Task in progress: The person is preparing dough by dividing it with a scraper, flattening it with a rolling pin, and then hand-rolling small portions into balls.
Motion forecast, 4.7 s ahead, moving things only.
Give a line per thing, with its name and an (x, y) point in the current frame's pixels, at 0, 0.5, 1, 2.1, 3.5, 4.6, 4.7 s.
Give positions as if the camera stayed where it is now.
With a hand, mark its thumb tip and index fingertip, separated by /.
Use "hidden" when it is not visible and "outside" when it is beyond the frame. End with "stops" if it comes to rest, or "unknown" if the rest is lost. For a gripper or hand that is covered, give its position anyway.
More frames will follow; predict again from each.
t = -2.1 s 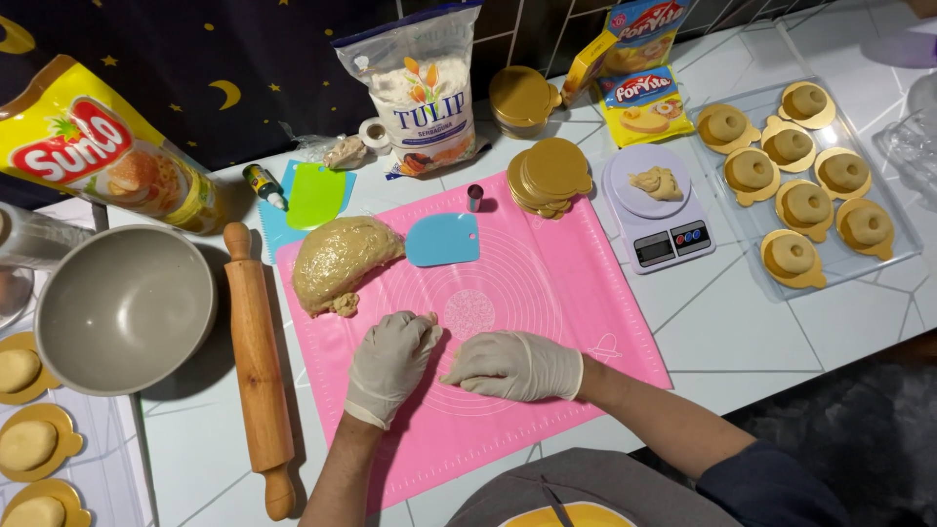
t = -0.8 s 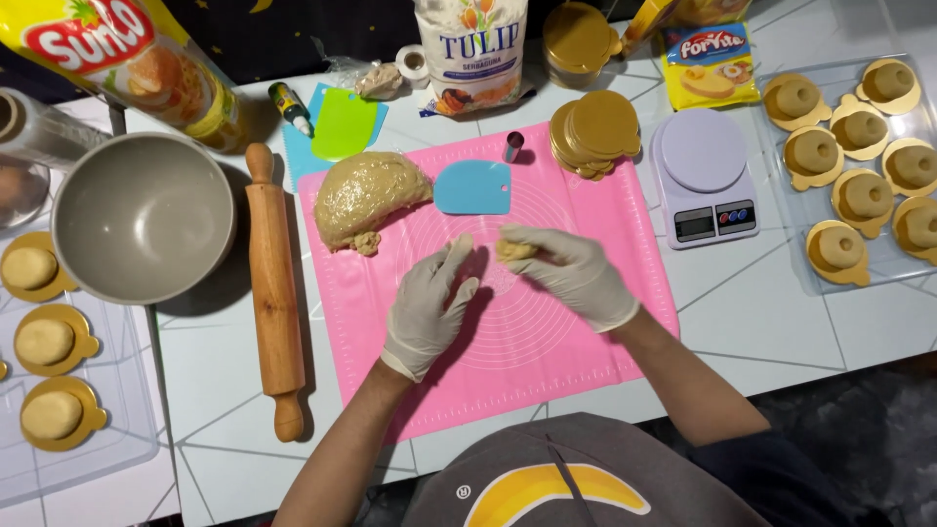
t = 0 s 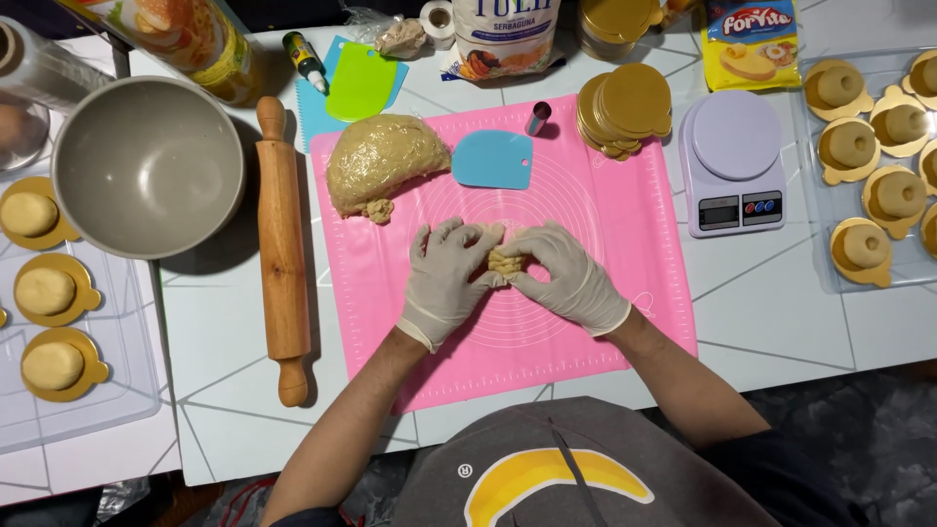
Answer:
wooden rolling pin: (283, 252) (283, 252) (283, 252) (283, 252) (499, 270) stops
blue rounded dough scraper: (492, 160) (492, 160) (492, 160) (492, 160) (492, 160) (420, 176) (415, 180)
left hand: (504, 282)/(501, 227) (506, 265)/(490, 254) (508, 281)/(494, 255) (520, 288)/(486, 222) (474, 307)/(471, 243) (472, 309)/(480, 238) (474, 308)/(481, 241)
right hand: (502, 277)/(503, 249) (514, 256)/(497, 240) (529, 247)/(524, 219) (508, 268)/(507, 218) (558, 250)/(548, 213) (436, 174)/(428, 163) (429, 172)/(428, 168)

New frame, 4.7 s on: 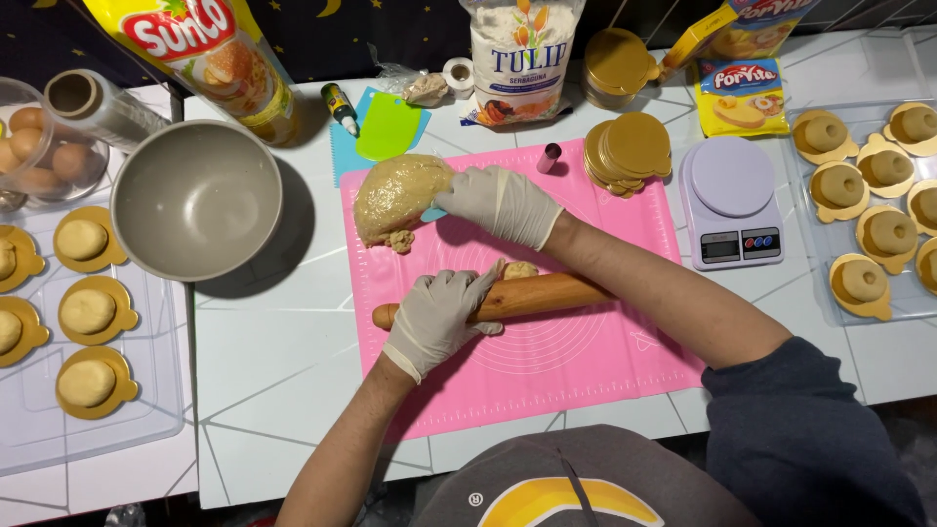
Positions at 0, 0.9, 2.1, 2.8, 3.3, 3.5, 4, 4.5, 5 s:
wooden rolling pin: (515, 297) (516, 292) (514, 294) (513, 283) (515, 265) (511, 262) (517, 258) (523, 291) (522, 294)
blue rounded dough scraper: (438, 211) (466, 221) (436, 203) (449, 197) (447, 194) (444, 180) (435, 183) stops
left hand: (490, 331)/(499, 267) (497, 327)/(475, 267) (494, 327)/(477, 265) (503, 319)/(471, 254) (463, 235)/(449, 212) (442, 211)/(426, 175) (510, 280)/(484, 227) (493, 296)/(479, 253) (486, 301)/(474, 251)
right hand: (451, 204)/(451, 199) (496, 251)/(488, 195) (444, 206)/(446, 183) (550, 250)/(539, 221) (555, 257)/(550, 230) (555, 256)/(547, 229) (554, 241)/(543, 223) (565, 287)/(554, 243) (571, 300)/(558, 261)

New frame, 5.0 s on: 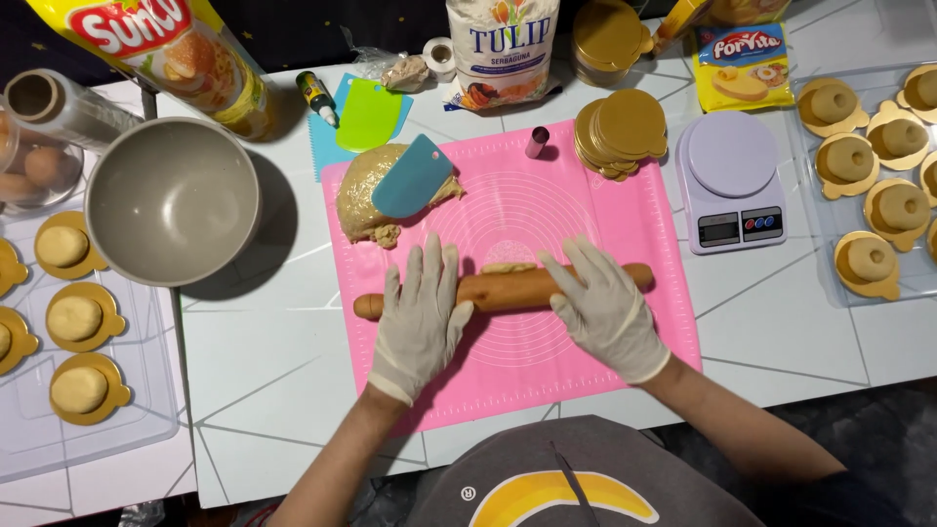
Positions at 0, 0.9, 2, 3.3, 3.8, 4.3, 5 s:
wooden rolling pin: (504, 291) (501, 276) (503, 282) (510, 335) (507, 371) (512, 345) (497, 246)
left hand: (468, 300)/(453, 248) (472, 280)/(457, 229) (469, 295)/(460, 248) (484, 242)/(468, 246) (535, 275)/(520, 260) (480, 260)/(485, 248) (444, 228)/(420, 179)
right hand: (555, 296)/(541, 255) (564, 260)/(545, 226) (561, 277)/(546, 246) (545, 349)/(537, 307) (548, 373)/(536, 337) (558, 352)/(548, 308) (553, 202)/(543, 175)

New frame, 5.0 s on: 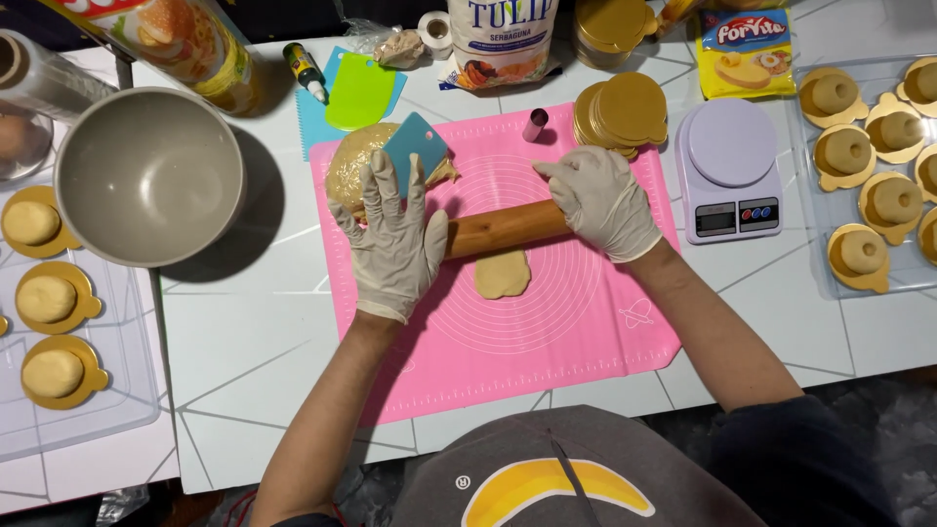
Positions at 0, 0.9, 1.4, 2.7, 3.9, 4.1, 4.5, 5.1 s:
small dough portion: (502, 271) (502, 271) (502, 271) (502, 271) (502, 271) (502, 271) (502, 271) (510, 240)
wooden rolling pin: (495, 231) (495, 216) (501, 255) (505, 272) (495, 229) (499, 255) (505, 314) (489, 232)
left hand: (442, 212)/(417, 160) (450, 202)/(432, 144) (467, 283)/(451, 229) (467, 281)/(456, 222) (458, 203)/(450, 147) (464, 262)/(451, 203) (461, 373)/(471, 334) (446, 196)/(425, 150)
right hand: (554, 187)/(544, 160) (541, 181)/(536, 171) (541, 270)/(555, 220) (553, 257)/(544, 219) (533, 187)/(522, 146) (541, 243)/(531, 196) (561, 315)/(558, 304) (538, 177)/(530, 168)

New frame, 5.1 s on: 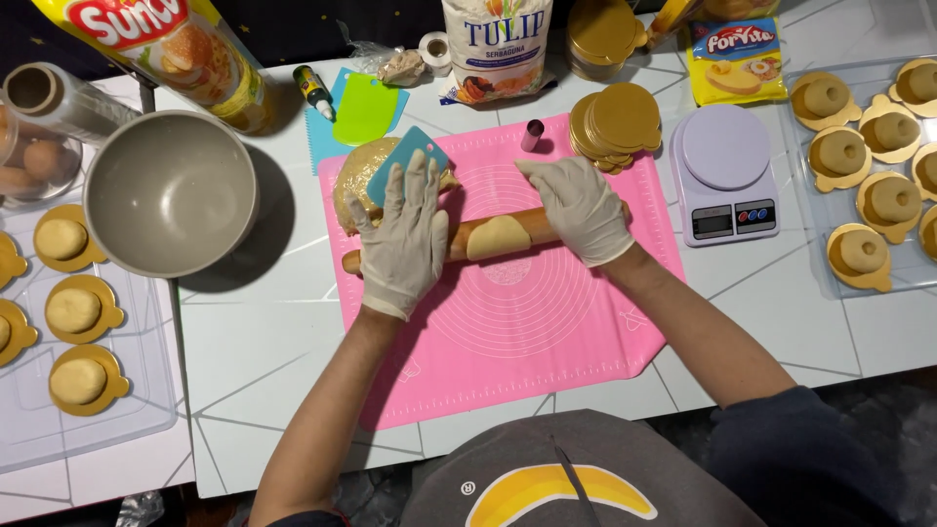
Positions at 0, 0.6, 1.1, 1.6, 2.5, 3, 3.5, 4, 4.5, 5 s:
small dough portion: (498, 237) (511, 289) (518, 292) (496, 267) stops
wooden rolling pin: (488, 237) (498, 302) (494, 302) (496, 317) (483, 249) (494, 294) (479, 240) (489, 280) (487, 272) (494, 303)
left hand: (445, 203)/(424, 160) (463, 328)/(462, 288) (523, 297)/(507, 281) (499, 240)/(491, 221) (425, 216)/(389, 163) (459, 315)/(438, 258) (439, 215)/(415, 162) (459, 304)/(437, 248) (452, 287)/(437, 230) (502, 338)/(483, 265)
right hand: (534, 184)/(527, 175) (549, 310)/(541, 279) (537, 312)/(536, 272) (537, 327)/(537, 285) (533, 197)/(526, 162) (542, 299)/(529, 257) (527, 194)/(509, 165) (539, 288)/(526, 244) (539, 268)/(525, 232) (569, 318)/(563, 271)

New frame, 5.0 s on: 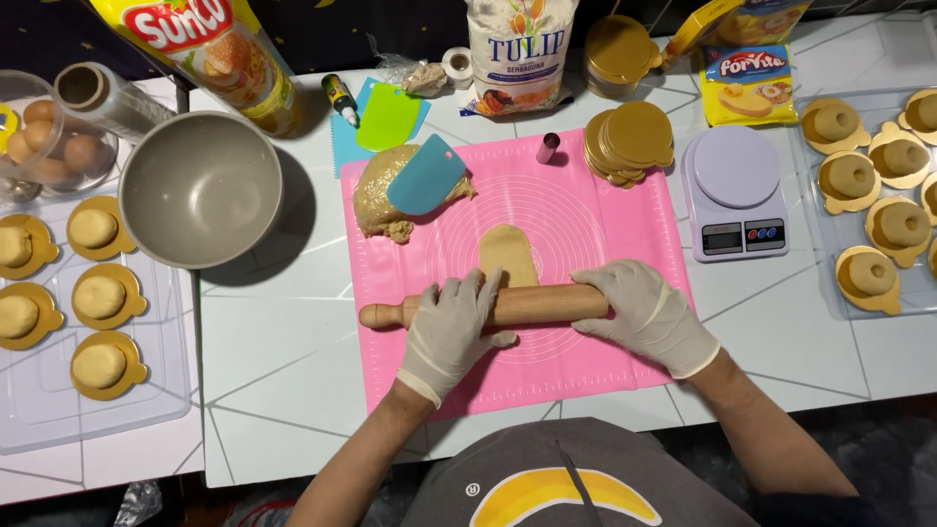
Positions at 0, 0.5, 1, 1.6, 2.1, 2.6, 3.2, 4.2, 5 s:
small dough portion: (508, 263) (508, 263) (511, 273) (515, 275) (541, 241) (513, 255) (520, 254) (520, 247) (517, 246)
wooden rolling pin: (507, 306) (392, 207) (322, 227) (326, 243) stops
left hand: (513, 341)/(498, 268) (423, 240)/(372, 226) (351, 234)/(318, 252) (473, 243)/(466, 215) (530, 246)/(529, 239) (493, 245)/(496, 238) (506, 251)/(505, 238) (535, 267)/(508, 201) (520, 266)/(488, 217)
right hand: (579, 325)/(576, 277) (563, 253)/(556, 228) (503, 247)/(505, 226) (509, 243)/(504, 234) (557, 196)/(553, 179) (507, 284)/(505, 219) (541, 230)/(526, 214) (521, 270)/(517, 243) (515, 262)/(512, 247)

